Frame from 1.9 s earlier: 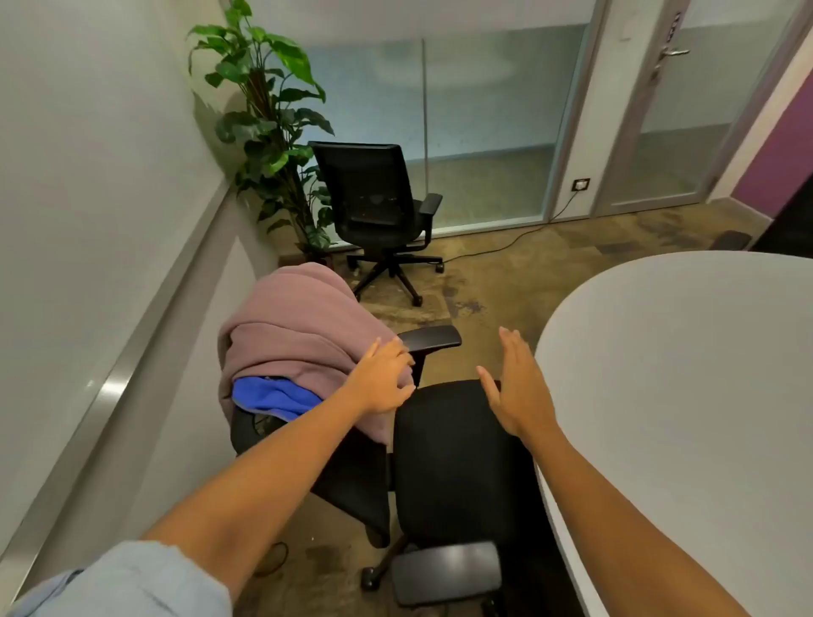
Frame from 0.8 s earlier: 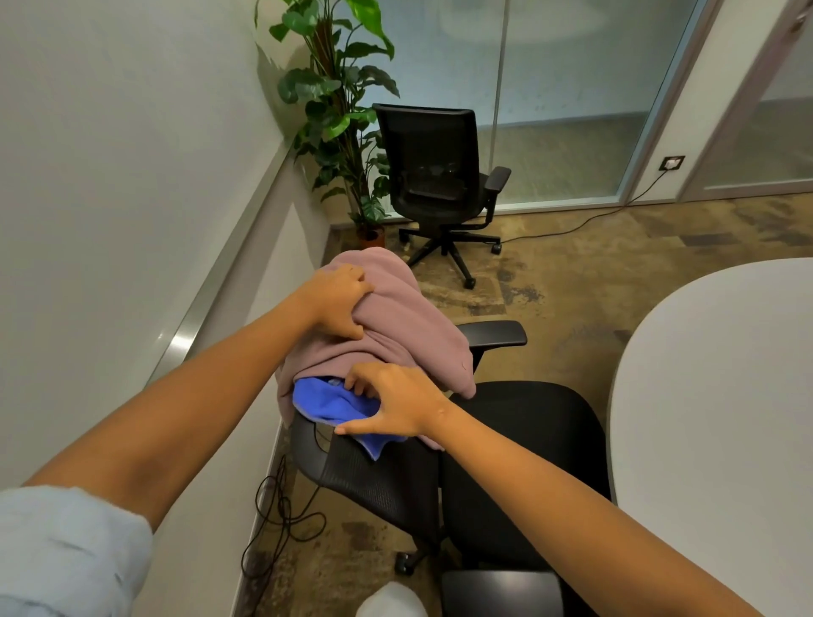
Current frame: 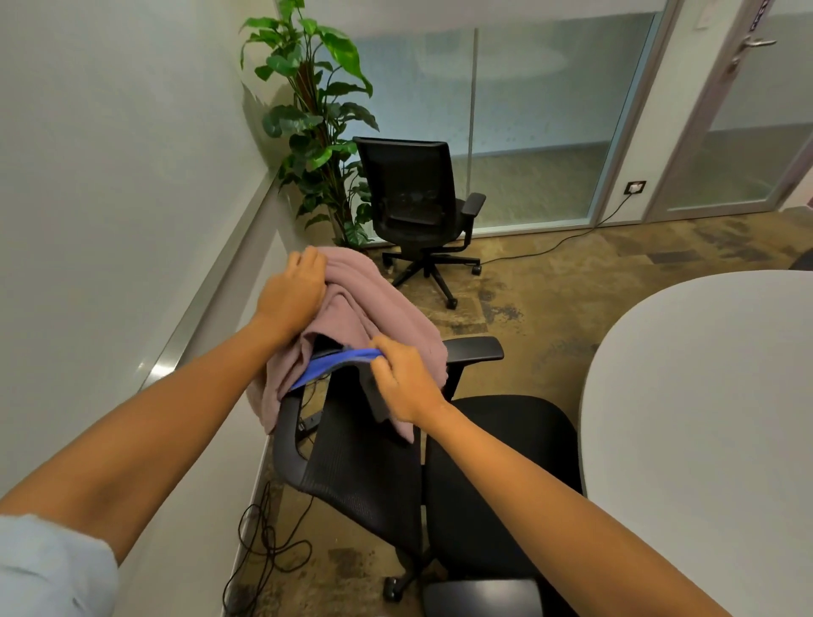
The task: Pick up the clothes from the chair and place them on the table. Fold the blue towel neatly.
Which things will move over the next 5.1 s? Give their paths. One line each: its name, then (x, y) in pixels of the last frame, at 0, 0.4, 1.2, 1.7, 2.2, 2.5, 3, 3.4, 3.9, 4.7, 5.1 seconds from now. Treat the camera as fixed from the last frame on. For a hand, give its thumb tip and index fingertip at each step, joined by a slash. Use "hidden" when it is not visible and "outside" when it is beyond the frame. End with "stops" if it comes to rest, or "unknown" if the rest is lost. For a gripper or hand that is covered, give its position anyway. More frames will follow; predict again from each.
pink sweatshirt: (356, 318) (363, 255) (720, 394) outside outside outside outside stops
blue and gray towel: (346, 366) (454, 365) outside outside outside outside outside outside outside outside outside
left hand: (320, 278)/(313, 270) (355, 192)/(349, 178) (757, 318)/(769, 299) outside outside outside outside outside outside outside outside
right hand: (380, 350)/(377, 364) (558, 309)/(535, 324) outside outside outside outside outside outside unknown

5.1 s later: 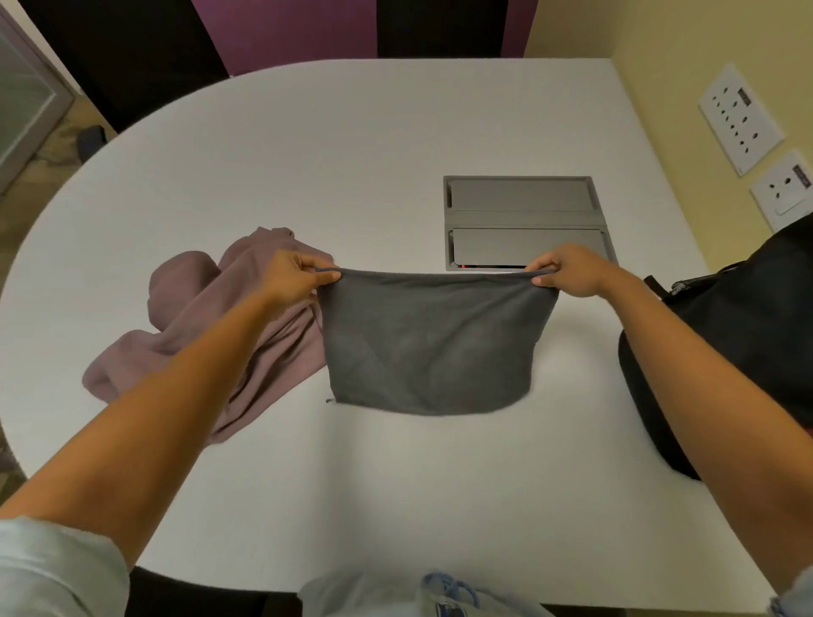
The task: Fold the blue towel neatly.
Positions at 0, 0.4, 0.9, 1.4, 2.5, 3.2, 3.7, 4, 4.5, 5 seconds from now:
blue and gray towel: (432, 341) (431, 321) (429, 333) (429, 351) (430, 352) (431, 359) (432, 374) (431, 384) (388, 375) (378, 384)
left hand: (338, 274)/(338, 272) (344, 266)/(345, 266) (344, 311)/(349, 307) (341, 388)/(346, 382) (408, 366)/(390, 336) (408, 391)/(371, 350) (407, 407)/(370, 362) (407, 407)/(374, 367) (396, 360)/(411, 371) (350, 378)/(348, 380)
right hand: (535, 280)/(523, 278) (518, 273)/(511, 272) (521, 311)/(517, 307) (523, 384)/(522, 376) (420, 367)/(437, 334) (482, 355)/(499, 331) (506, 370)/(521, 371) (505, 379)/(511, 368) (386, 391)/(389, 377) (397, 395)/(399, 383)

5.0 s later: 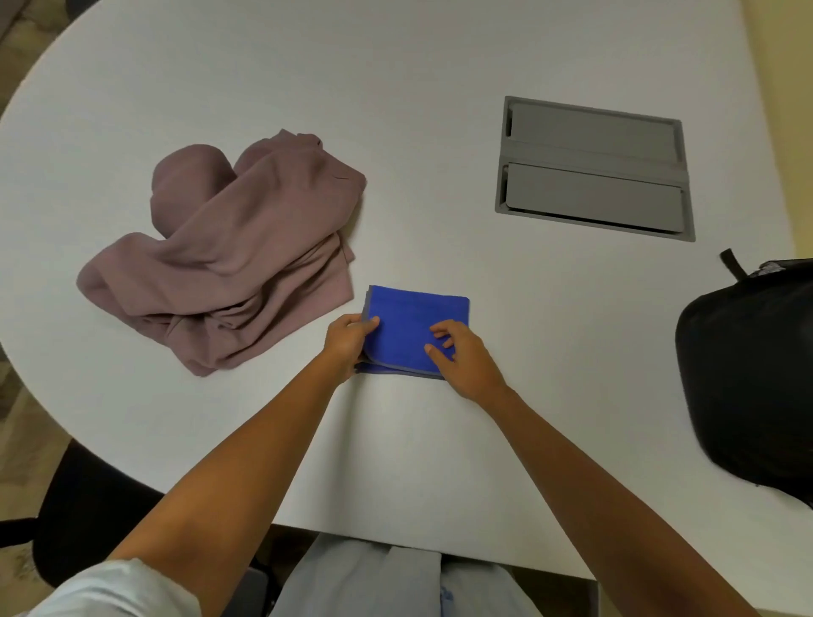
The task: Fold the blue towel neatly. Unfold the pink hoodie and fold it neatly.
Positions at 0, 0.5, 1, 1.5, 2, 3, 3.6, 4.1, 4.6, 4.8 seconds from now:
blue and gray towel: (414, 331) (415, 329) (415, 331) (443, 328) (544, 291) (634, 284) (622, 291) stops
left hand: (379, 320)/(375, 321) (402, 349)/(391, 315) (400, 357)/(375, 321) (421, 347)/(401, 319) (487, 342)/(460, 302) (477, 385)/(467, 314) (376, 317)/(362, 267) (184, 334)/(147, 280) (202, 304)/(172, 257) (207, 274)/(196, 286)
right hand: (430, 346)/(433, 332) (411, 355)/(426, 316) (403, 374)/(437, 316) (418, 388)/(439, 328) (506, 352)/(533, 297) (586, 340)/(618, 293) (525, 308)/(541, 279) (371, 315)/(382, 283) (301, 317)/(313, 283) (292, 324)/(301, 289)

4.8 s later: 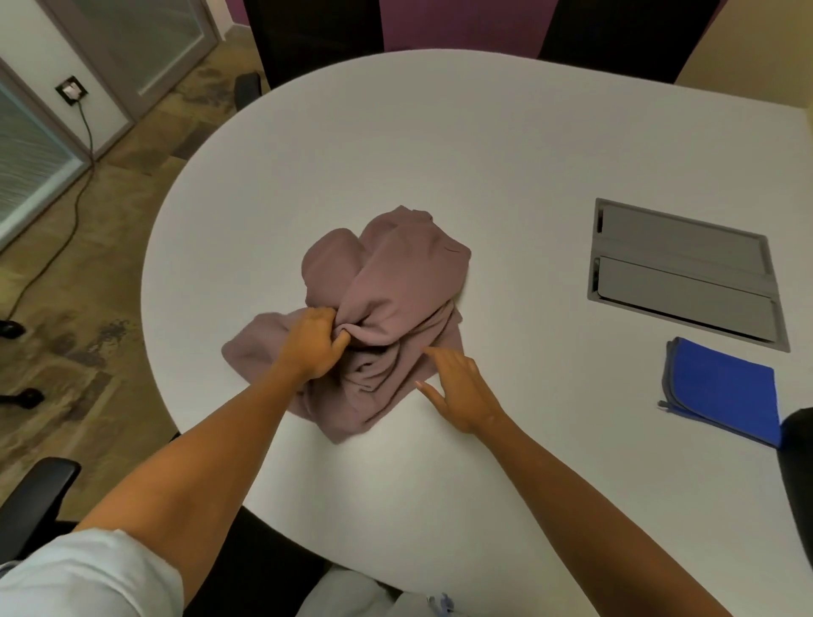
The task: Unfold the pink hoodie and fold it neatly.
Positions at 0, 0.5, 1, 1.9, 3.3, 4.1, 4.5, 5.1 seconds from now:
pink sweatshirt: (362, 318) (427, 340) (456, 344) (476, 323) (498, 243) (466, 341) (460, 332) (496, 272)
left hand: (349, 326)/(333, 334) (424, 281)/(422, 298) (407, 412)/(392, 388) (515, 405)/(497, 358) (433, 105)/(446, 122) (517, 214)/(576, 168) (501, 201)/(496, 156) (421, 271)/(402, 264)
right hand: (417, 380)/(423, 349) (481, 346)/(497, 326) (512, 461)/(510, 440) (522, 382)/(516, 377) (638, 143)/(637, 152) (517, 232)/(493, 173) (508, 189)/(501, 186) (621, 97)/(606, 78)

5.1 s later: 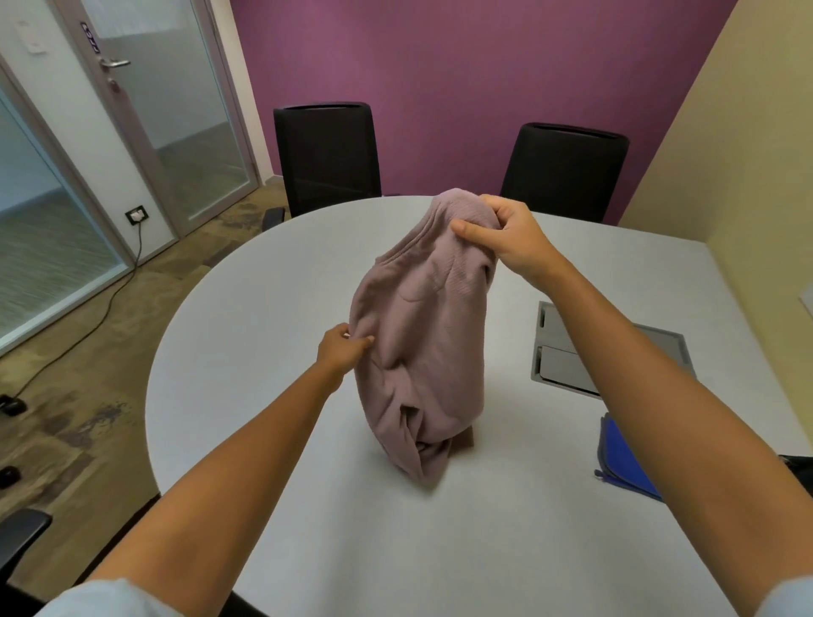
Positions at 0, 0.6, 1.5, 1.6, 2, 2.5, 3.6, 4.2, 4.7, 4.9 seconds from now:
pink sweatshirt: (426, 337) (424, 274) (340, 327) (338, 328) (327, 333) (362, 304) (433, 261) (423, 346) stops
left hand: (368, 332)/(357, 329) (296, 195)/(303, 191) (255, 220)/(259, 210) (249, 225)/(254, 216) (230, 236)/(234, 227) (246, 223)/(257, 229) (345, 100)/(347, 92) (337, 243)/(330, 248) (397, 309)/(378, 288) (403, 383)/(391, 358)
right hand: (456, 223)/(457, 215) (501, 275)/(511, 245) (371, 432)/(391, 367) (365, 417)/(388, 354) (396, 401)/(409, 388) (485, 266)/(464, 261) (560, 115)/(557, 94) (499, 236)/(499, 240) (472, 305)/(473, 297) (490, 348)/(492, 337)

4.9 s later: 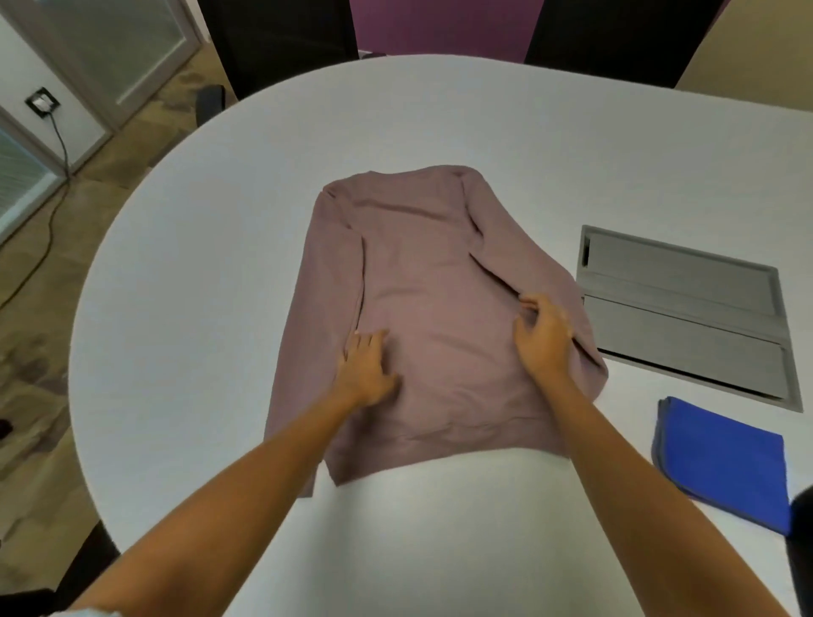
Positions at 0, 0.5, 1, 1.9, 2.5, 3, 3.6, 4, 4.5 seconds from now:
pink sweatshirt: (429, 321) (432, 325) (425, 330) (411, 405) (417, 398) (426, 400) (417, 397) stops
left hand: (399, 372)/(381, 333) (372, 437)/(323, 428) (324, 447)/(325, 461) (304, 540)/(267, 518) (434, 533)/(386, 460) (431, 538)/(386, 462) (417, 520)/(384, 469) (272, 498)/(240, 491) (223, 523)/(207, 534)
right hand: (521, 321)/(523, 303) (558, 407)/(580, 408) (546, 439)/(553, 439) (552, 548)/(578, 549) (621, 443)/(611, 444) (714, 336)/(754, 302) (481, 479)/(496, 433) (434, 532)/(467, 448) (429, 531)/(466, 446)

